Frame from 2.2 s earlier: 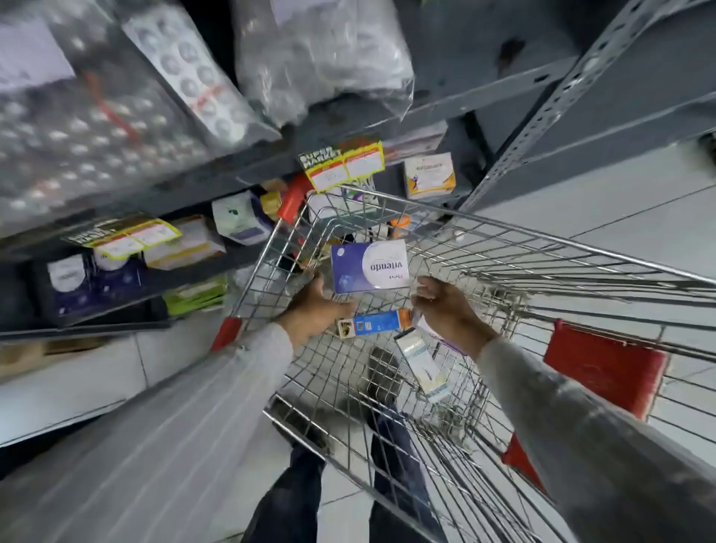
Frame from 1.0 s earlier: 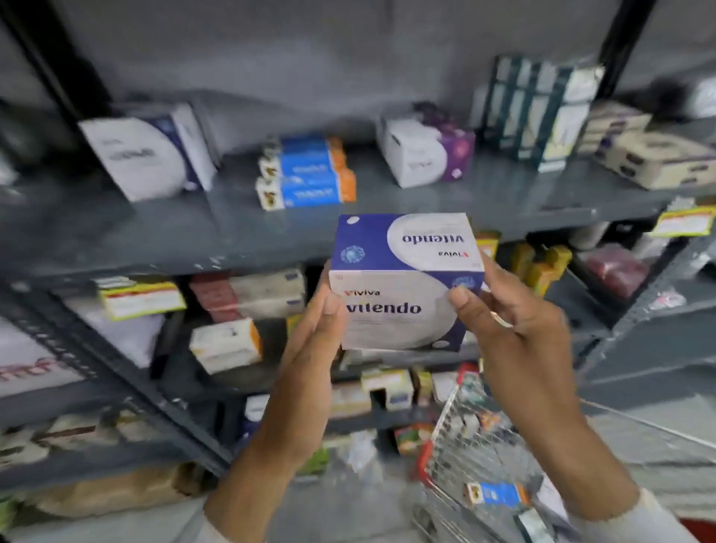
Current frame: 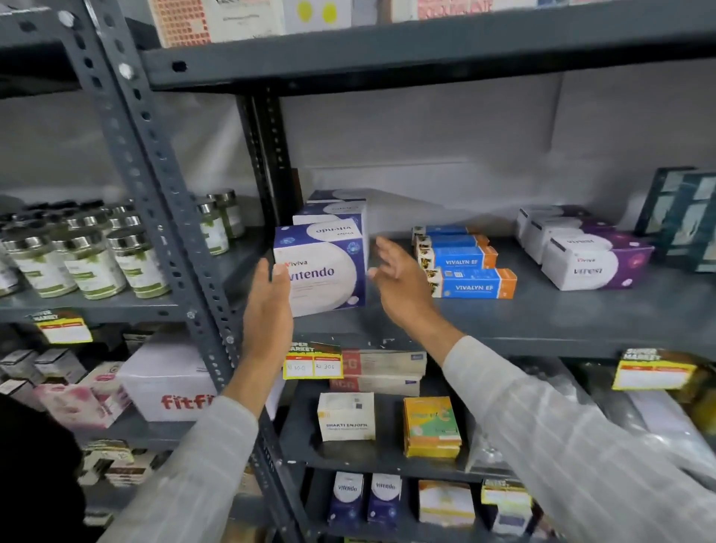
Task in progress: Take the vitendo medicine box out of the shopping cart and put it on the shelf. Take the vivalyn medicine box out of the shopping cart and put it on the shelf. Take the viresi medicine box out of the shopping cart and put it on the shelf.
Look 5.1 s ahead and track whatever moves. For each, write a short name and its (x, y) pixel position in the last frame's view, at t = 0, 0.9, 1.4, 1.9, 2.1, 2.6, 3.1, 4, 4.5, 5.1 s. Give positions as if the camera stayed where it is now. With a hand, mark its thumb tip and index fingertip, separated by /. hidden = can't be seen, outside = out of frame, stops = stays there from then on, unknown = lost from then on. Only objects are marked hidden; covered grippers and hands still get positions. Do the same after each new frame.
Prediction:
blue and white Vitendo box: (321, 268) hidden hidden hidden (303, 271) stops
blue and orange Vivalyn box: outside outside outside outside outside (485, 299) (459, 309) (455, 305) stops
left hand: (283, 266)/(286, 263) outside outside outside (636, 465)/(622, 407) (429, 326)/(405, 306) (426, 325)/(403, 306) (490, 338)/(489, 314) outside outside
right hand: (369, 262)/(375, 237) outside outside outside outside (517, 309)/(506, 275) (488, 309)/(477, 282) (607, 344)/(595, 331) outside outside

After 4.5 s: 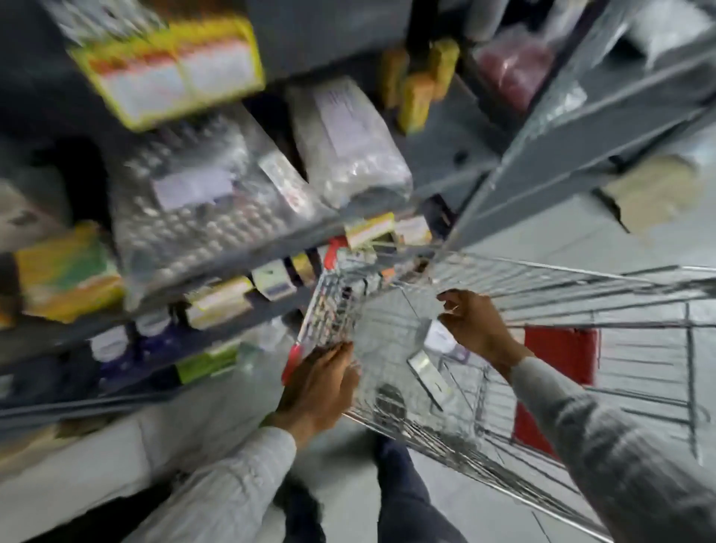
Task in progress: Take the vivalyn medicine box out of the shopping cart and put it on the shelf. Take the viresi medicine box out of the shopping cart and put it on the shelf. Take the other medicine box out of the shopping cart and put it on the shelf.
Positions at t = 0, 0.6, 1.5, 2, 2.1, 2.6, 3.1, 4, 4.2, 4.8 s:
purple and white Viresi box: (446, 340) (442, 338) outside outside outside outside stops
teal and white medicine box: (431, 378) (431, 378) (431, 378) (431, 378) (431, 378) (431, 378) (427, 372) (473, 165) outside outside
left hand: (358, 364)/(351, 340) (368, 382)/(360, 355) outside outside outside (332, 316)/(339, 290) (362, 380)/(354, 358) (353, 155)/(363, 96) outside outside
right hand: (444, 321)/(437, 304) (453, 362)/(462, 325) (389, 159)/outside outside outside (420, 250)/(409, 223) (439, 395)/(439, 382) (456, 228)/(491, 206) outside outside

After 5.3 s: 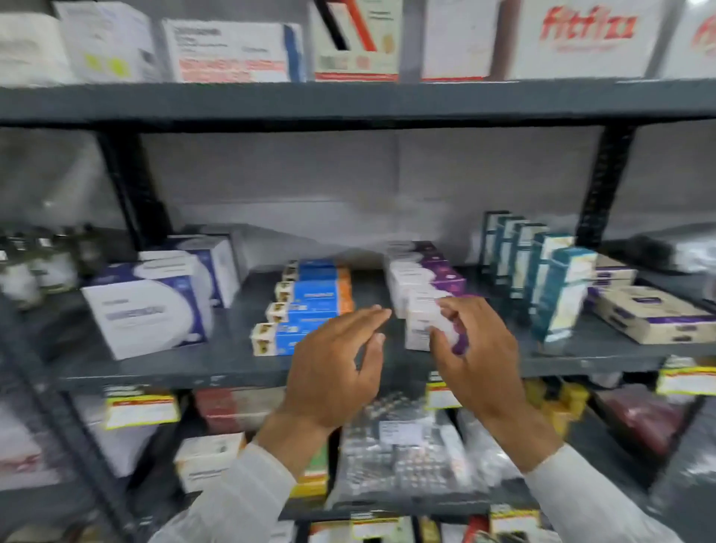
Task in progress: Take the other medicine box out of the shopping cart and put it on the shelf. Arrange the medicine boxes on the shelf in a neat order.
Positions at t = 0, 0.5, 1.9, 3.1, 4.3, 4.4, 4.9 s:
blue and white Vitendo box: (149, 310) (204, 307) (164, 314) stops
left hand: (376, 336)/(385, 310) (87, 317)/(60, 300) (33, 320)/(58, 305) (248, 352)/(244, 337) (402, 366)/(394, 340) (403, 367)/(395, 341) (531, 356)/(534, 323)
right hand: (436, 327)/(440, 305) (151, 333)/(203, 283) (175, 348)/(195, 299) (417, 313)/(421, 285) (463, 333)/(469, 293) (463, 333)/(468, 293) (586, 313)/(609, 297)

